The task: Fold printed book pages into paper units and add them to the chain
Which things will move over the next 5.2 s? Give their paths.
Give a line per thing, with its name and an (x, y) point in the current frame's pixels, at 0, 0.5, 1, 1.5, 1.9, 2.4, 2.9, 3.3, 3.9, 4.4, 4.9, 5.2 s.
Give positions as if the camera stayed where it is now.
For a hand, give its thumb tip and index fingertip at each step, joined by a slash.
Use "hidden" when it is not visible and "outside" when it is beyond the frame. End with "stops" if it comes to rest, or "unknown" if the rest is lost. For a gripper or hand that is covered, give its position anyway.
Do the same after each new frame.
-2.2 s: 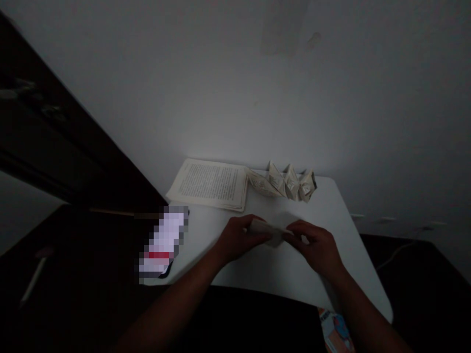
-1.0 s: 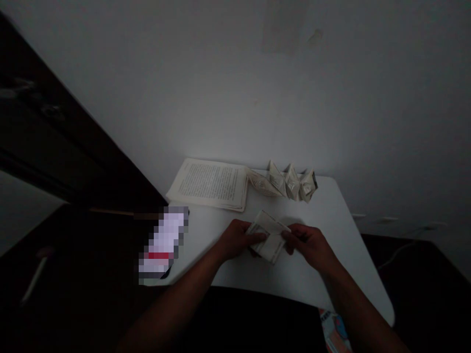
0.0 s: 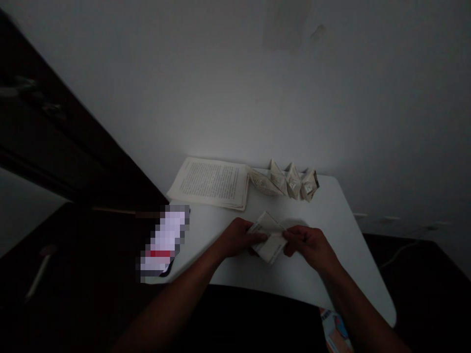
left hand: (267, 239)/(261, 245) (262, 232)/(254, 241) (258, 231)/(244, 242) (250, 231)/(240, 242) (274, 232)/(261, 222) (246, 231)/(233, 240) (263, 228)/(259, 226) (274, 244)/(276, 231) (272, 244)/(274, 226) (272, 244)/(274, 226) (273, 254)/(273, 228) (274, 255)/(268, 224)
right hand: (284, 233)/(282, 241) (280, 232)/(283, 241) (275, 231)/(288, 245) (275, 231)/(285, 238) (274, 231)/(285, 240) (278, 230)/(284, 238) (277, 231)/(284, 239) (273, 229)/(284, 240) (273, 229)/(284, 240) (274, 229)/(284, 240) (275, 229)/(283, 238) (277, 230)/(277, 232)

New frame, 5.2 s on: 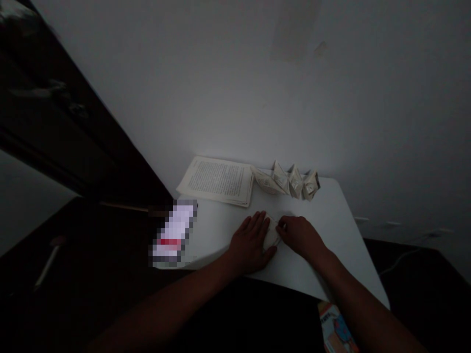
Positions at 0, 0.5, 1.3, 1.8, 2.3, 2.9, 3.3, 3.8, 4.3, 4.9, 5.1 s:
right hand: (278, 227)/(279, 229) (273, 225)/(275, 228) (269, 215)/(275, 225) (266, 211)/(275, 225) (281, 224)/(288, 236) (276, 217)/(284, 229) (267, 210)/(276, 218) (287, 227)/(298, 238) (273, 221)/(273, 223) (271, 218)/(271, 222) (271, 218)/(272, 221)

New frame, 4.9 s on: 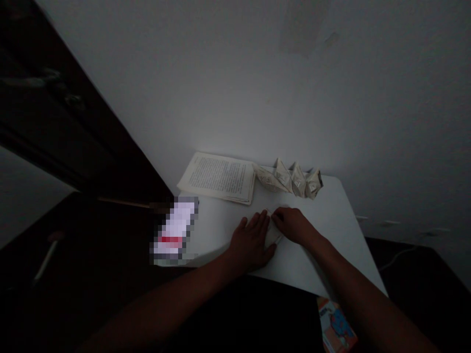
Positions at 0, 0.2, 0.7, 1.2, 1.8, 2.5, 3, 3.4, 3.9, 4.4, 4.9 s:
folded printed book page: (272, 231) (270, 231) (271, 233) (269, 235) (269, 232) (271, 230) (273, 230) (275, 227) (278, 217) (281, 217) (270, 207)
left hand: (275, 246)/(270, 218) (275, 246)/(267, 216) (270, 227)/(262, 218) (265, 214)/(262, 214) (268, 212)/(269, 208) (277, 211)/(269, 220) (274, 213)/(265, 223) (272, 209)/(262, 221) (273, 214)/(266, 220) (261, 210)/(264, 200) (269, 214)/(263, 212)
right hand: (273, 216)/(273, 220) (273, 216)/(274, 219) (271, 218)/(274, 219) (272, 219)/(274, 219) (271, 216)/(274, 211) (279, 217)/(281, 228) (282, 217)/(286, 230) (286, 215)/(289, 228) (290, 211)/(296, 222) (290, 215)/(289, 218) (289, 215)/(280, 221)

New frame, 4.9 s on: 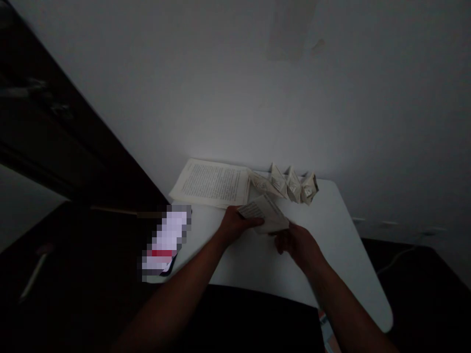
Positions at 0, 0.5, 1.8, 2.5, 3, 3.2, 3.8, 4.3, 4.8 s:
folded printed book page: (265, 215) (263, 217) (261, 236) (260, 235) (260, 237) (260, 238) (262, 244) stops
left hand: (264, 223)/(258, 220) (265, 224)/(261, 222) (266, 220)/(269, 222) (264, 220)/(264, 217) (268, 230)/(268, 227) (267, 229)/(267, 227) (269, 239)/(267, 238) (272, 240)/(267, 243) (273, 239)/(261, 240)
right hand: (284, 223)/(276, 229) (277, 221)/(277, 228) (271, 233)/(272, 237) (271, 232)/(273, 236) (270, 233)/(269, 236) (270, 232)/(268, 231) (271, 230)/(271, 235) stops

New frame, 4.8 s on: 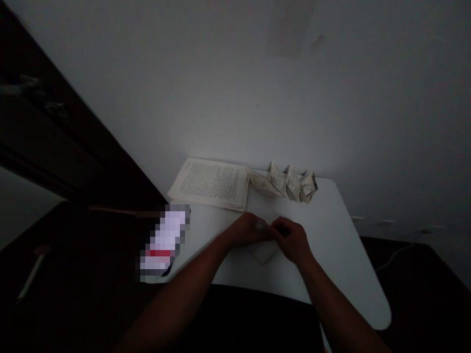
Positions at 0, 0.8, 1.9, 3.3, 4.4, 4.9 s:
folded printed book page: (263, 245) (267, 242) (268, 240) (269, 230) (261, 227) (263, 231)
left hand: (273, 238)/(261, 240) (269, 220)/(263, 231) (266, 217)/(254, 229) (266, 249)/(269, 242) (248, 234)/(247, 234) (248, 230)/(244, 233)
right hand: (267, 227)/(273, 233) (274, 221)/(271, 224) (277, 220)/(274, 224) (284, 224)/(284, 228) (278, 242)/(273, 237) (278, 235)/(276, 235)

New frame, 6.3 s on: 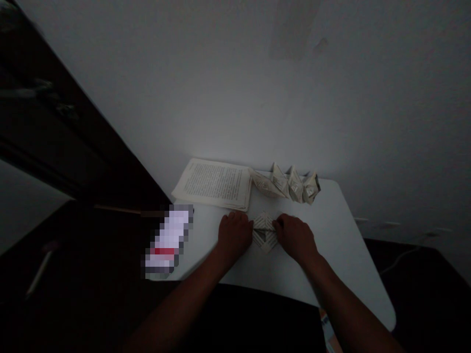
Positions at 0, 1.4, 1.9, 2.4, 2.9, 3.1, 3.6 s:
left hand: (251, 222)/(245, 225) (268, 225)/(247, 222) (268, 224)/(247, 221) (266, 226)/(246, 223) (254, 227)/(241, 223) (249, 226)/(239, 226) (245, 224)/(243, 222)

